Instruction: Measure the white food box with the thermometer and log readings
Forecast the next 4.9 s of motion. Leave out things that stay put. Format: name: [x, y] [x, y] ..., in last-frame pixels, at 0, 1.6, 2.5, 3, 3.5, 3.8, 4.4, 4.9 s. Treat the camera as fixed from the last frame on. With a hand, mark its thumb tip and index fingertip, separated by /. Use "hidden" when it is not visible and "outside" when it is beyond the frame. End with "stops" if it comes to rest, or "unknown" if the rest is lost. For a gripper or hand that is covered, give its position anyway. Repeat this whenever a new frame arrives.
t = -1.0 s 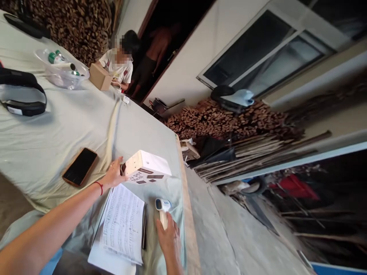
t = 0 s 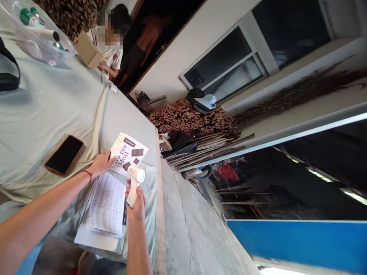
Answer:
white Super Meal food box: [128, 154] [128, 157] [133, 158] [142, 160] stops
white and blue infrared thermometer: [134, 183] [145, 190] [151, 195] stops
black pen: [125, 209] [125, 209] [125, 209] [135, 207] [151, 209] [144, 214] stops
left hand: [115, 156]/[113, 155] [114, 162]/[114, 153] [112, 165]/[111, 150] [117, 173]/[119, 174] [117, 196]/[119, 190] [116, 199]/[118, 192] stops
right hand: [137, 185]/[132, 179] [144, 191]/[143, 187] [126, 198]/[127, 194] [136, 198]/[130, 196] [141, 200]/[135, 197] [129, 203]/[128, 202] [127, 201]/[125, 203] [127, 202]/[125, 204]

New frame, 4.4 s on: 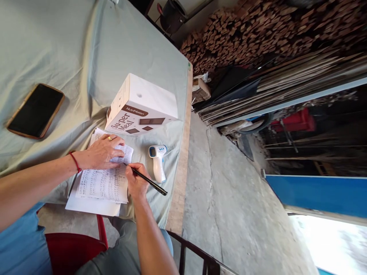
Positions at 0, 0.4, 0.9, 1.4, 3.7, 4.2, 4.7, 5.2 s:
white Super Meal food box: [140, 107] [140, 107] [140, 107] [140, 107] hidden hidden [139, 108] [134, 103]
white and blue infrared thermometer: [158, 160] [158, 160] [158, 160] [158, 160] [148, 148] [148, 148] [149, 149] [158, 152]
black pen: [146, 179] [146, 179] [148, 179] [151, 181] [134, 182] stops
right hand: [129, 166]/[128, 167] [129, 167]/[128, 168] [130, 167]/[129, 169] [133, 167]/[131, 168] [147, 159]/[142, 150] [146, 158]/[144, 149] [144, 160]/[143, 150] [154, 158]/[157, 155]

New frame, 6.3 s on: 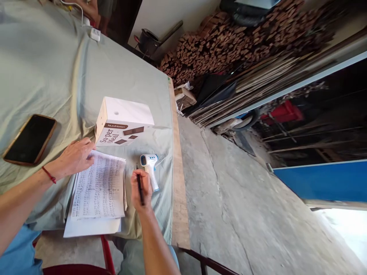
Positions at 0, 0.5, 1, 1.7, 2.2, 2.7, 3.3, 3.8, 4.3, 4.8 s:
black pen: [140, 187] [151, 179] [144, 175] [139, 177] [140, 177] [140, 178] [143, 177] [142, 177] [143, 178] [131, 188]
stack of paper log sheets: [98, 192] [101, 181] stops
left hand: [89, 156]/[92, 154] [106, 164]/[107, 162] [109, 179]/[111, 170] [108, 181]/[113, 171] [109, 181]/[115, 170] [108, 181]/[114, 169] [108, 182]/[114, 170] [109, 182]/[115, 170] [109, 182]/[114, 170] [109, 176]/[111, 169]
right hand: [133, 177]/[131, 173] [137, 171]/[137, 171] [128, 169]/[128, 169] [123, 169]/[122, 170] [125, 169]/[124, 171] [124, 170]/[124, 171] [126, 169]/[125, 171] [126, 169]/[125, 171] [127, 169]/[126, 171] [128, 171]/[124, 168]

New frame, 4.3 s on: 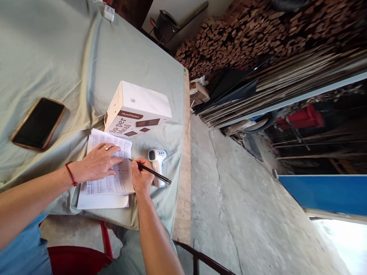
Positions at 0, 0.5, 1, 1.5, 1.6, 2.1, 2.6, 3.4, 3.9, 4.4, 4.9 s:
white and blue infrared thermometer: [158, 163] [158, 163] [158, 163] [157, 159] [157, 158] [149, 148] [142, 148] [151, 151] [152, 158] stops
black pen: [150, 171] [136, 181] [132, 187] [125, 169] [125, 169] [125, 169] [125, 169] [125, 169] [125, 169] [143, 182] [149, 180]
left hand: [114, 172]/[121, 161] [115, 167]/[118, 160] [113, 156]/[111, 148] [108, 130]/[103, 106] [109, 129]/[103, 107] [113, 125]/[112, 119] [114, 127]/[112, 119] [105, 131]/[104, 112] [104, 128]/[101, 118] [116, 165]/[119, 160] [117, 167]/[120, 161]
right hand: [135, 161]/[133, 163] [135, 163]/[131, 160] [134, 170]/[127, 162] [150, 166]/[157, 157] [152, 165]/[158, 157] [146, 158]/[138, 149] [139, 157]/[140, 148] [146, 159]/[151, 155] [143, 166]/[146, 166] [145, 172]/[142, 163] [137, 169]/[132, 164]

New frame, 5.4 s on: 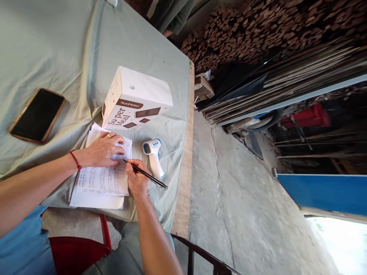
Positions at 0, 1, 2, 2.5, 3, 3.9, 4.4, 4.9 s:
black pen: [146, 173] [146, 173] [147, 174] [148, 174] [147, 173] [149, 176] [132, 175] [132, 175]
left hand: [118, 161]/[120, 157] [118, 162]/[120, 157] [119, 161]/[120, 157] [118, 162]/[121, 157] [118, 162]/[121, 157] [118, 161]/[121, 157] [106, 119]/[97, 92] [110, 118]/[111, 109]
right hand: [128, 163]/[126, 163] [129, 163]/[127, 162] [129, 163]/[126, 164] [131, 163]/[129, 163] [130, 162]/[128, 163] [133, 163]/[131, 163] [145, 161]/[135, 151] [150, 158]/[140, 148]

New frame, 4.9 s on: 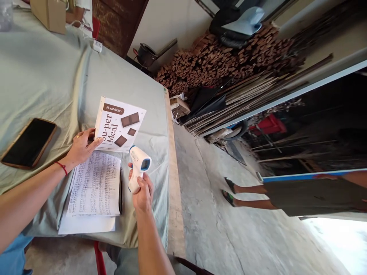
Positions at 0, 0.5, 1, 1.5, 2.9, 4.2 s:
white and blue infrared thermometer: [138, 167] [128, 164] [129, 163] [134, 165] [144, 170] [144, 170]
black pen: [121, 192] [121, 192] [121, 192] [121, 192] [129, 191] [142, 186]
left hand: [100, 141]/[101, 132] [104, 141]/[103, 133] [105, 146]/[101, 133] [100, 145]/[93, 124] [105, 177]/[108, 168] [107, 177]/[109, 170]
right hand: [138, 175]/[129, 167] [129, 173]/[129, 162] [131, 172]/[130, 163] [136, 174]/[137, 164] [129, 181]/[124, 173] [122, 178]/[124, 179]

